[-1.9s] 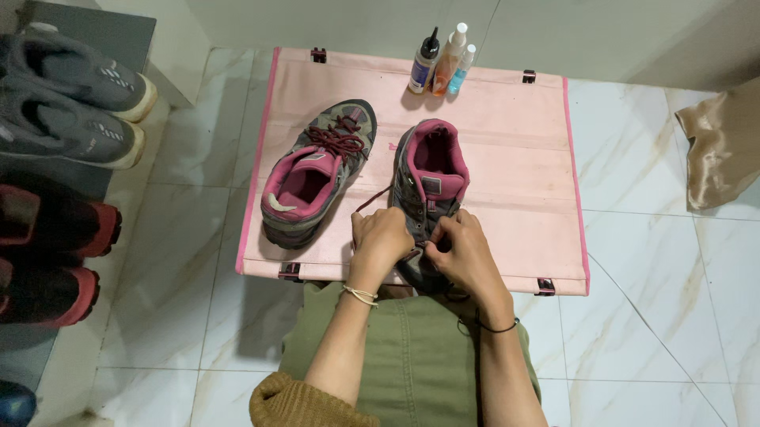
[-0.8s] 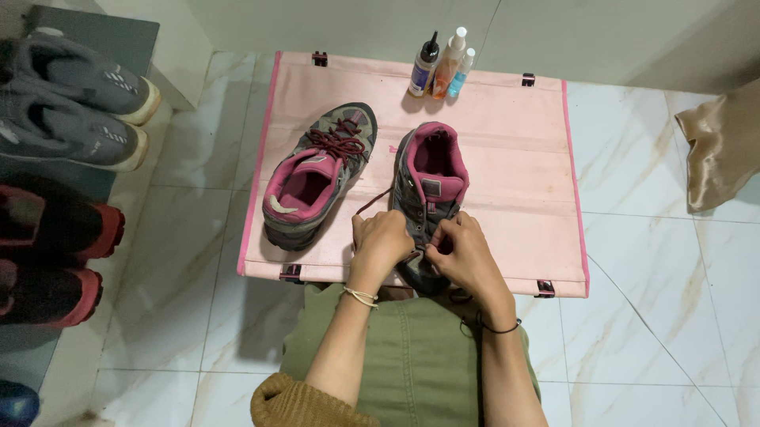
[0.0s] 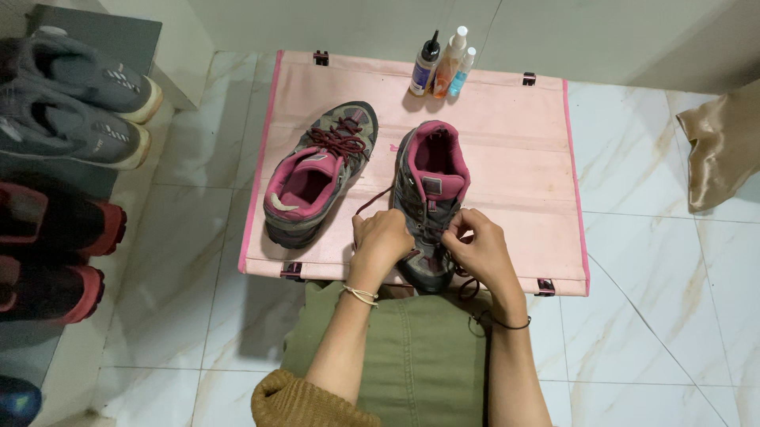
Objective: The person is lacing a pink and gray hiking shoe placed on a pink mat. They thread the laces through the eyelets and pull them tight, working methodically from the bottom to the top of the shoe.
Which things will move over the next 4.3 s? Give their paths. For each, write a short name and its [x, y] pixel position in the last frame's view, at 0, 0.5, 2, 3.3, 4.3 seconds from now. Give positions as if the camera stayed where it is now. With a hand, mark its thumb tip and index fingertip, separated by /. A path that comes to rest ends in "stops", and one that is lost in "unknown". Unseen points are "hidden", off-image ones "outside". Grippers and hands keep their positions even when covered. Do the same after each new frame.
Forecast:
dark red shoelace: [437, 251] [454, 242] [446, 250] stops
left hand: [402, 234]/[403, 244] [432, 245]/[432, 247] [433, 253]/[434, 249] [440, 249]/[434, 254] [440, 245]/[440, 249]
right hand: [444, 236]/[451, 237] [523, 198]/[524, 198] [450, 255]/[454, 258] [451, 250]/[452, 251] [449, 250]/[452, 251]

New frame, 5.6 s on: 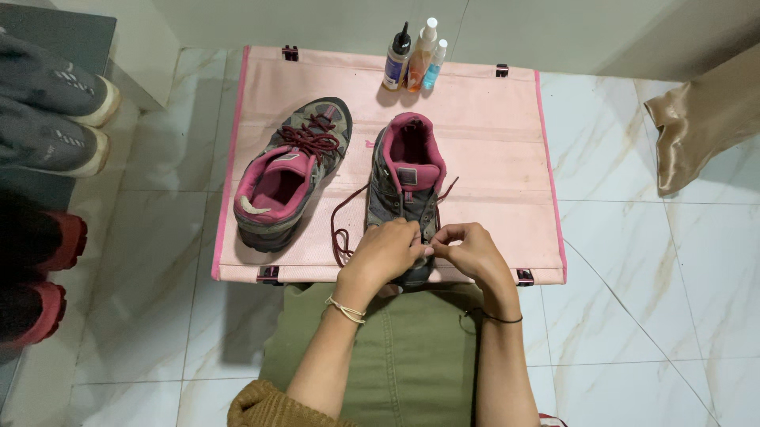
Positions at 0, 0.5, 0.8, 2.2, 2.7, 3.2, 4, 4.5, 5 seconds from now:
left hand: [424, 248]/[413, 251] [414, 241]/[413, 247] [413, 243]/[409, 247] [423, 240]/[414, 245] [406, 242]/[406, 247] [422, 241]/[412, 243] [402, 238]/[405, 240] [417, 246]/[413, 242] [407, 242]/[409, 244]

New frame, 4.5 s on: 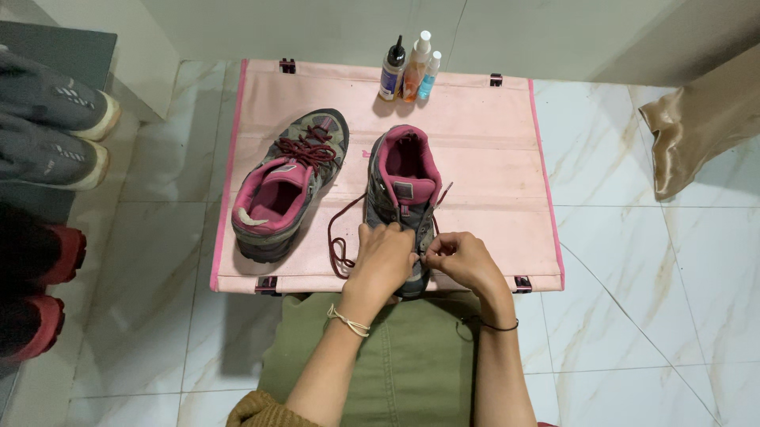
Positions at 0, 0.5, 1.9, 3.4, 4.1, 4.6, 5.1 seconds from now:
left hand: [413, 255]/[409, 250] [403, 250]/[406, 252] [417, 254]/[411, 251] [402, 257]/[410, 257] [399, 248]/[402, 249] [402, 259]/[406, 257] [412, 259]/[407, 254]
right hand: [423, 261]/[428, 260] [425, 260]/[430, 258] [422, 260]/[428, 259] [429, 246]/[434, 242] [424, 261]/[423, 259] stops

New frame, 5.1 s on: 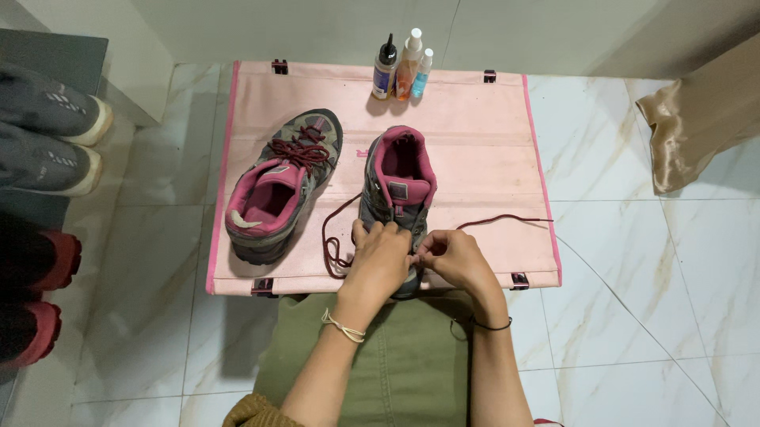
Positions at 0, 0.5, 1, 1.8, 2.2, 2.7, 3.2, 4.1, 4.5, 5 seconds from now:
left hand: [408, 258]/[403, 253] [397, 259]/[404, 260] [404, 256]/[402, 251] [406, 259]/[403, 255] [397, 257]/[404, 259] [408, 260]/[404, 255] [406, 264]/[403, 257] [400, 261]/[405, 258] [388, 254]/[400, 256] [399, 257]/[411, 254]

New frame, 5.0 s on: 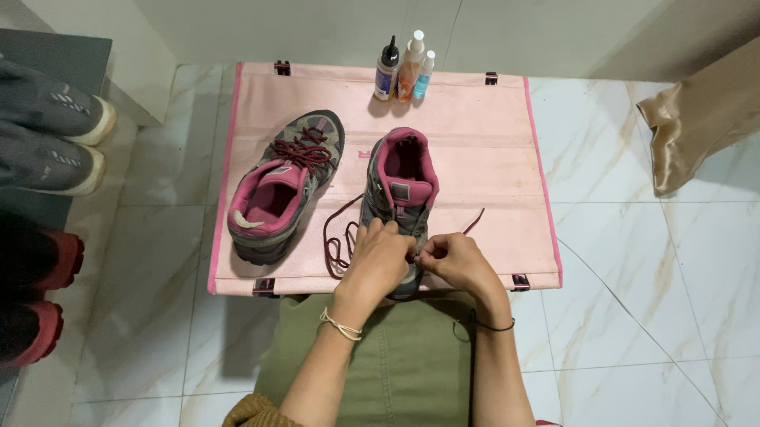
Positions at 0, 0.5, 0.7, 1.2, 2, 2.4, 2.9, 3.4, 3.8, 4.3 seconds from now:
dark red shoelace: [412, 257] [345, 246] stops

